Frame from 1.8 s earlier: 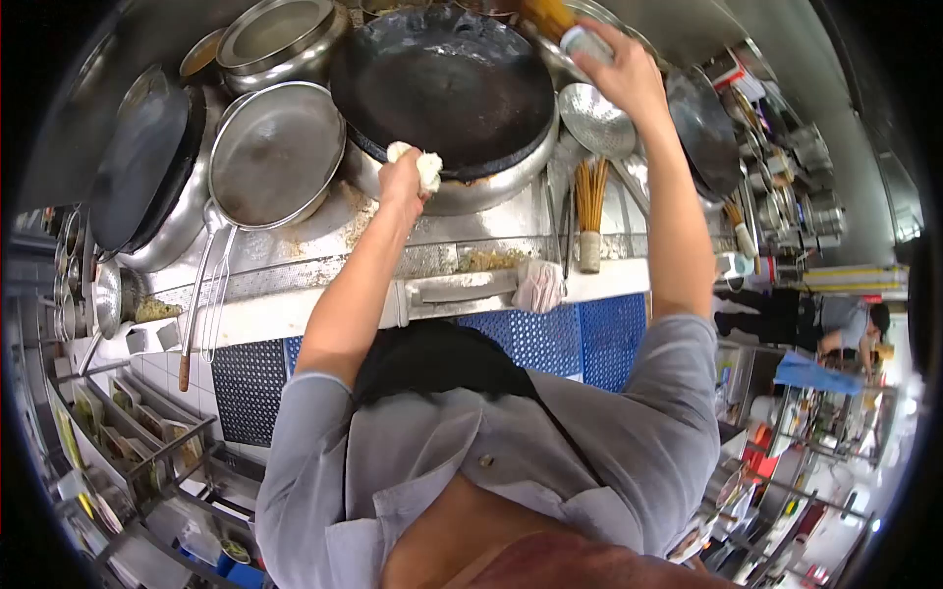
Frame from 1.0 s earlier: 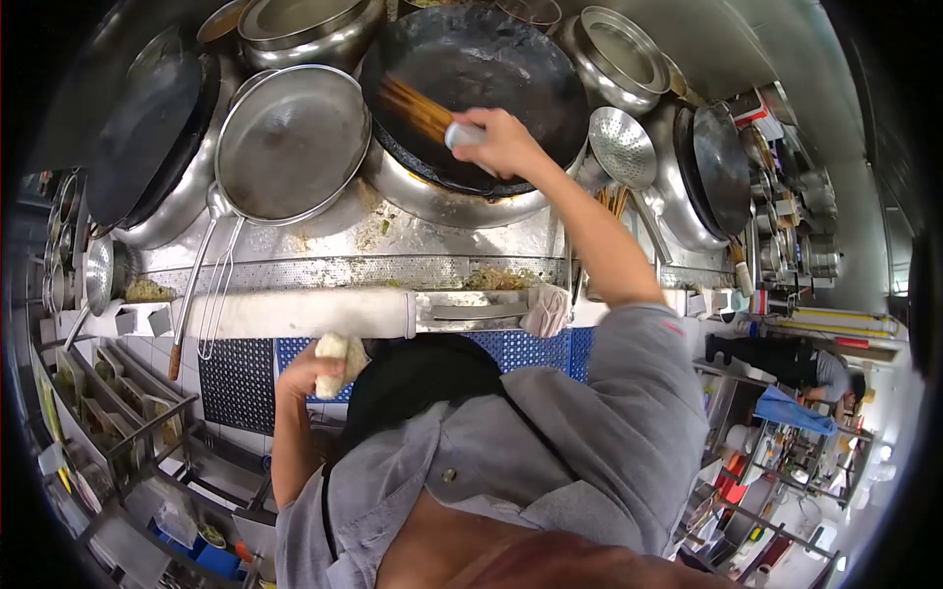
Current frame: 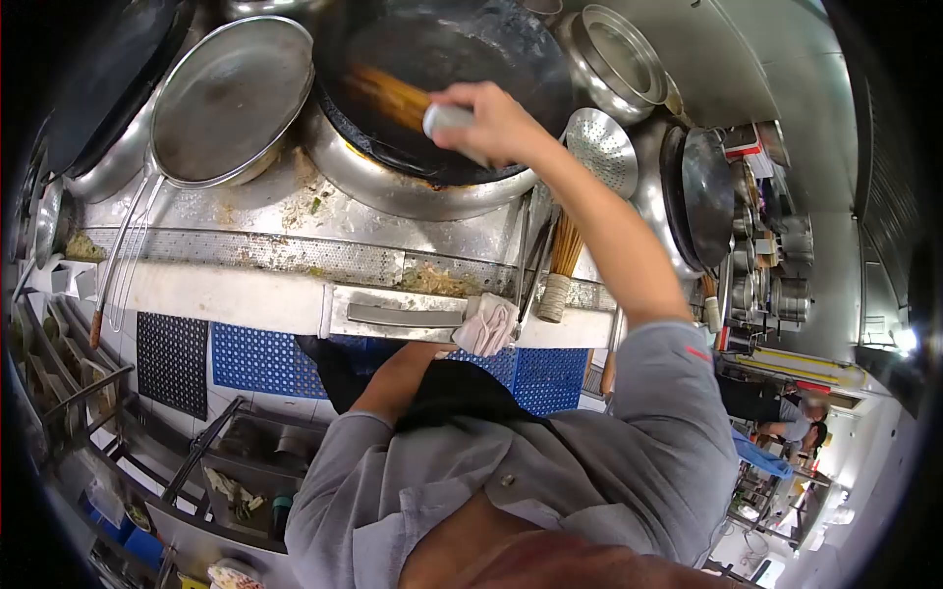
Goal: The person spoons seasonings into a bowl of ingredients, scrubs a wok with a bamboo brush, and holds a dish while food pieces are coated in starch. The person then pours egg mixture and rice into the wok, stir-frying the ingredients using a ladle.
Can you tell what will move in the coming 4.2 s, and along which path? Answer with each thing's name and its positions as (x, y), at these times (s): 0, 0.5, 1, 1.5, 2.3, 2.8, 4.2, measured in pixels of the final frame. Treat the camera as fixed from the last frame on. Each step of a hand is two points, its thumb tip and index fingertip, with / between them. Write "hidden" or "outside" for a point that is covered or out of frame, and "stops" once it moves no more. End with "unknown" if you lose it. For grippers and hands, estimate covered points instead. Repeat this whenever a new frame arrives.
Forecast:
bamboo wok brush: (415, 109) (466, 142) (440, 130) (257, 92) (112, 231) stops
white wadded cloth: (414, 359) (436, 357) (288, 425) (244, 417) (185, 394) (164, 364) (154, 167)
mesh strainer with wire handle: (231, 102) (231, 102) (231, 102) (231, 102) (231, 102) (224, 81) (475, 82)
large steel oil bowl: (253, 169) (253, 169) (253, 169) (253, 169) (253, 169) (253, 169) (250, 113)
left hand: (458, 344)/(459, 336) (434, 370)/(434, 353) (300, 428)/(288, 427) (246, 414)/(245, 410) (183, 386)/(186, 383) (167, 358)/(172, 350) (151, 142)/(163, 145)
right hand: (455, 137)/(454, 100) (520, 165)/(509, 128) (500, 165)/(490, 131) (245, 133)/(258, 91) (74, 302)/(64, 266) (97, 277)/(106, 243) (528, 206)/(539, 199)

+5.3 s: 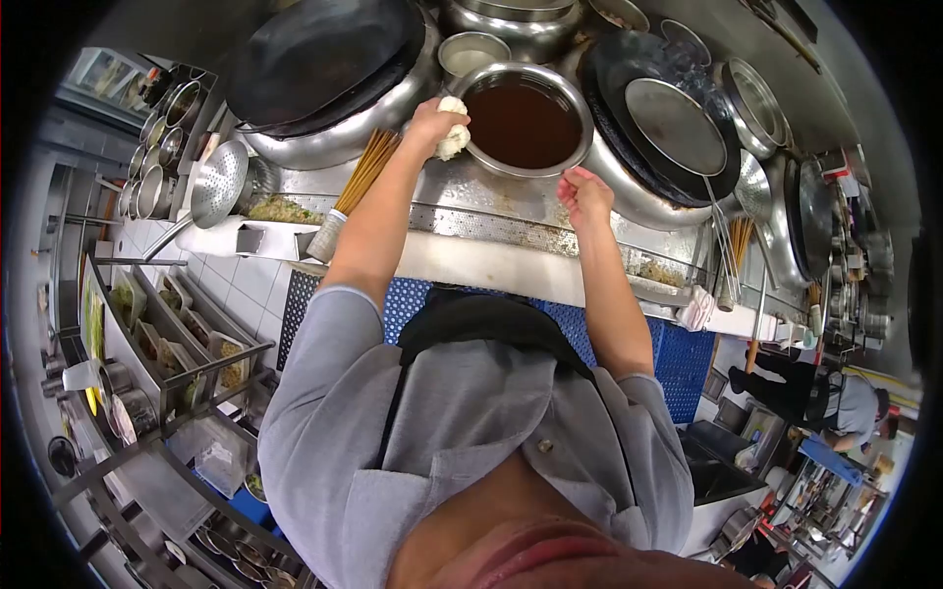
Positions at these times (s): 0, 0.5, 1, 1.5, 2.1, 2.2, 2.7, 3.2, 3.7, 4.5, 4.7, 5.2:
white wadded cloth: (452, 128) (449, 134) (451, 141) (471, 108) (514, 25) (515, 19) (541, 4) outside outside (479, 34) (474, 77) (454, 138)
large steel oil bowl: (520, 121) (518, 123) (523, 134) (557, 125) (576, 95) (576, 93) (585, 90) (588, 82) (596, 69) (547, 80) (539, 106) (526, 134)
left hand: (467, 119)/(458, 111) (467, 124)/(459, 113) (472, 132)/(462, 119) (501, 99)/(492, 87) (552, 18)/(550, 23) (557, 12)/(555, 17) (588, 8)/(590, 14) outside/(606, 5) (650, 4)/outside (504, 22)/(494, 18) (477, 69)/(462, 62) (469, 127)/(461, 117)
right hand: (568, 173)/(573, 169) (566, 168)/(574, 169) (576, 178)/(584, 178) (625, 173)/(633, 176) (668, 139)/(671, 148) (670, 137)/(672, 144) (677, 136)/(677, 140) (682, 141)/(681, 142) (666, 143)/(663, 143) (620, 146)/(616, 143) (595, 171)/(594, 165) (573, 198)/(577, 191)

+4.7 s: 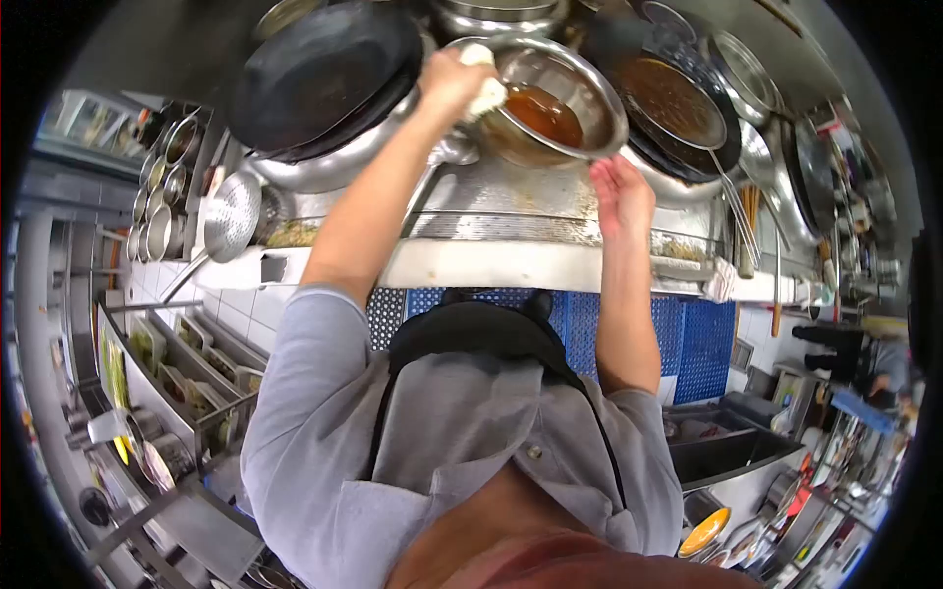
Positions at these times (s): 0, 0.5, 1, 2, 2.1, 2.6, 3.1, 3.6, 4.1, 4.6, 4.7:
white wadded cloth: (483, 81) (472, 143) (449, 153) (293, 230) (294, 237) (309, 265) stops
mesh strainer with wire handle: (673, 103) (673, 103) (668, 100) (580, 82) (554, 101) (525, 101) stops
large steel oil bowl: (548, 103) (536, 131) (531, 147) stops
small steel dish with starch: hidden hidden hidden hidden hidden hidden (586, 575) (604, 553) (571, 425) (665, 278) (662, 254)
left hand: (490, 73)/(473, 67) (486, 130)/(476, 122) (461, 136)/(448, 133) (290, 229)/(288, 216) (288, 245)/(286, 221) (313, 278)/(303, 242) (375, 334)/(387, 323) (423, 365)/(439, 358) (548, 351)/(551, 346) (596, 257)/(597, 256) (596, 242)/(600, 239)
right hand: (617, 160)/(614, 155) (597, 188)/(598, 181) (735, 236)/(747, 222) (542, 276)/(562, 274) (511, 288)/(532, 286) (420, 281)/(454, 260) (576, 489)/(582, 486) (597, 542)/(589, 543) (593, 423)/(596, 425) (743, 262)/(742, 262) (737, 253)/(738, 253)

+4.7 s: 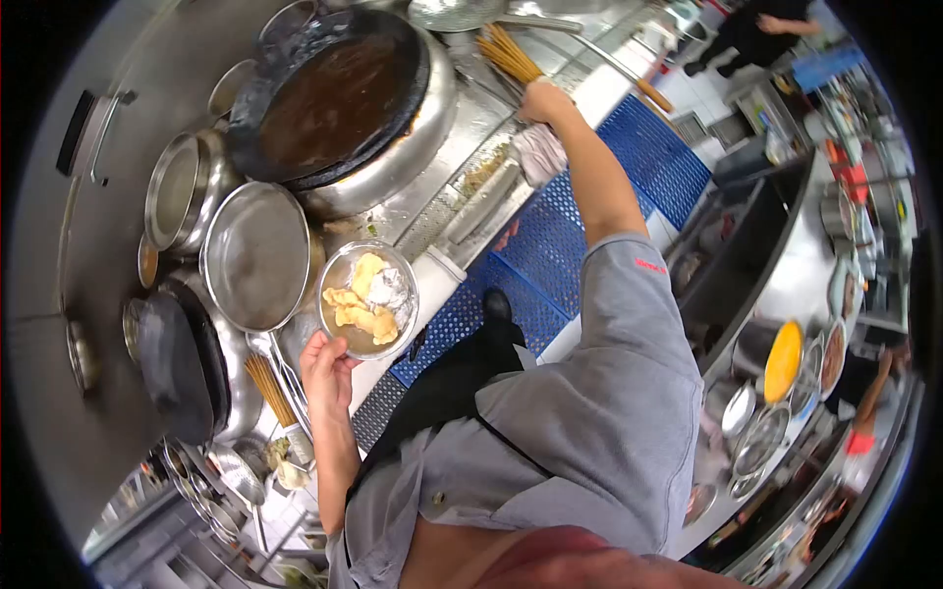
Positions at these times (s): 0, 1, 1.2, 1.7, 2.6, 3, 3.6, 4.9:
small steel dish with starch: (367, 300) (214, 308) (208, 329) (231, 322) (225, 341) (236, 321) (220, 324) (240, 314)
metal tongs: (508, 91) (286, 294) (265, 301) (323, 152) (212, 334) (277, 172) (232, 299) (333, 153)
left hand: (339, 338)/(339, 333) (253, 284)/(257, 297) (252, 297)/(258, 309) (263, 299)/(263, 311) (240, 317)/(238, 329) (258, 301)/(254, 313) (246, 302)/(248, 316) (261, 296)/(259, 305)
right hand: (528, 106)/(533, 101) (360, 287)/(343, 248) (327, 292)/(316, 262) (368, 135)/(373, 116) (237, 299)/(205, 294) (329, 150)/(327, 124) (270, 284)/(253, 240) (370, 140)/(381, 110)

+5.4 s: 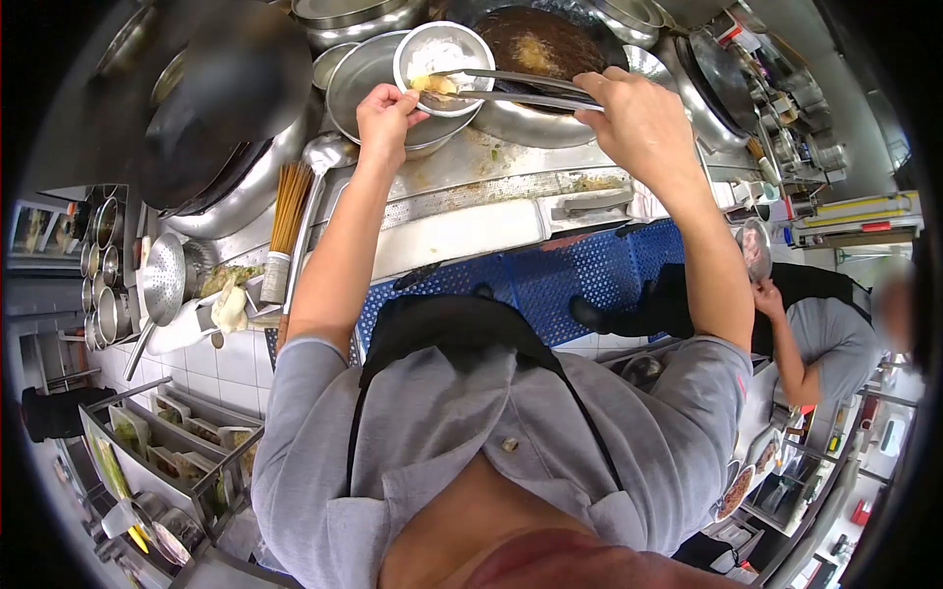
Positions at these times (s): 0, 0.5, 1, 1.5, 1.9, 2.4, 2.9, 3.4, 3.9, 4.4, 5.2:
small steel dish with starch: (443, 68) (446, 78) (425, 54) (448, 50) (472, 53) (456, 58) (454, 47) (480, 62) (471, 28) (474, 45) (417, 114)
metal tongs: (519, 87) (554, 55) (505, 51) (538, 49) (561, 16) (555, 2) (531, 38) (581, 37) (546, 55) (582, 47) (660, 152)
left hand: (414, 92)/(406, 100) (416, 98)/(411, 100) (405, 82)/(398, 92) (432, 69)/(424, 75) (447, 70)/(443, 70) (434, 78)/(429, 80) (439, 69)/(430, 76) (456, 77)/(451, 76) (451, 55)/(444, 63) (447, 64)/(441, 66) (364, 126)/(356, 121)
right hand: (593, 113)/(595, 91) (587, 68)/(599, 64) (572, 69)/(568, 43) (592, 76)/(596, 52) (609, 44)/(619, 35) (587, 28)/(605, 24) (604, 56)/(597, 42) (617, 58)/(629, 55) (610, 68)/(614, 48) (616, 58)/(627, 51) (673, 179)/(675, 174)

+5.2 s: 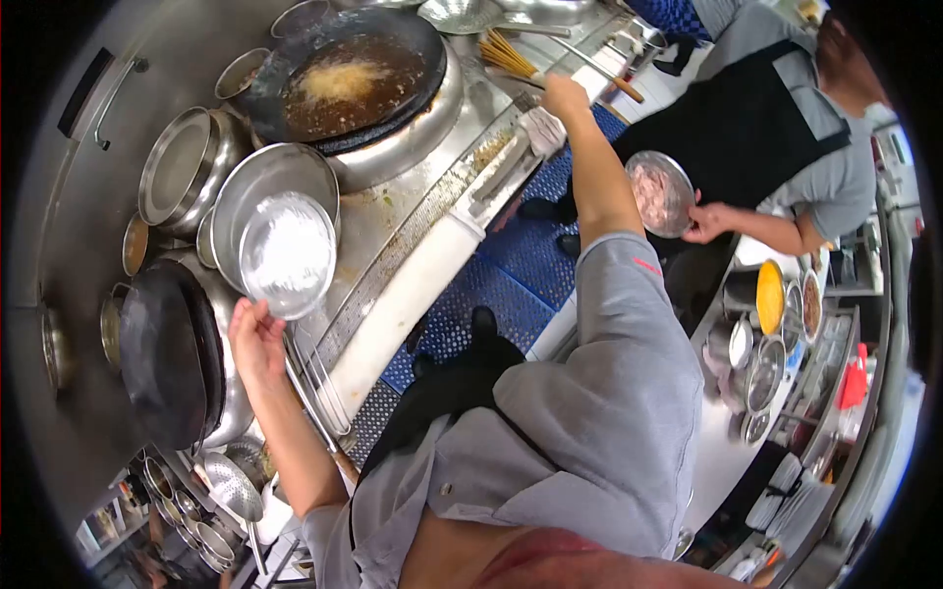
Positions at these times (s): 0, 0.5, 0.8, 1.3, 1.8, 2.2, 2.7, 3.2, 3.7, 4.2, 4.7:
white wadded cloth: (292, 475) (292, 475) (292, 475) (292, 475) (292, 475) (291, 462) (261, 474) (204, 425) (204, 417) (176, 455) (195, 419)
small steel dish with starch: (287, 253) (329, 251) (359, 310) (557, 417) (649, 440) (687, 448) stops
metal tongs: (519, 80) (500, 87) hidden hidden hidden hidden hidden hidden hidden hidden hidden
black wok: (169, 353) (169, 353) (169, 353) (169, 353) (169, 353) (169, 353) (169, 353) (178, 361) (176, 346) (169, 372) (173, 351)
beige towel: hidden hidden hidden hidden hidden hidden hidden (303, 507) (335, 478) (338, 475) (331, 468)
left hand: (259, 302)/(251, 303) (300, 299)/(298, 297) (319, 337)/(313, 337) (469, 439)/(474, 417) (382, 452)/(388, 441) (293, 476)/(275, 468) (249, 492)/(251, 476) (181, 436)/(190, 428) (187, 428)/(189, 422) (164, 464)/(170, 466) (179, 435)/(181, 429)
right hand: (549, 93)/(548, 86) (533, 96)/(538, 92) (431, 281)/(427, 275) (596, 416)/(605, 399) (724, 434)/(727, 431) (526, 415)/(532, 415) (350, 449)/(355, 431) (293, 469)/(300, 454) (334, 474)/(342, 467) (351, 487)/(360, 473) (404, 449)/(401, 448)

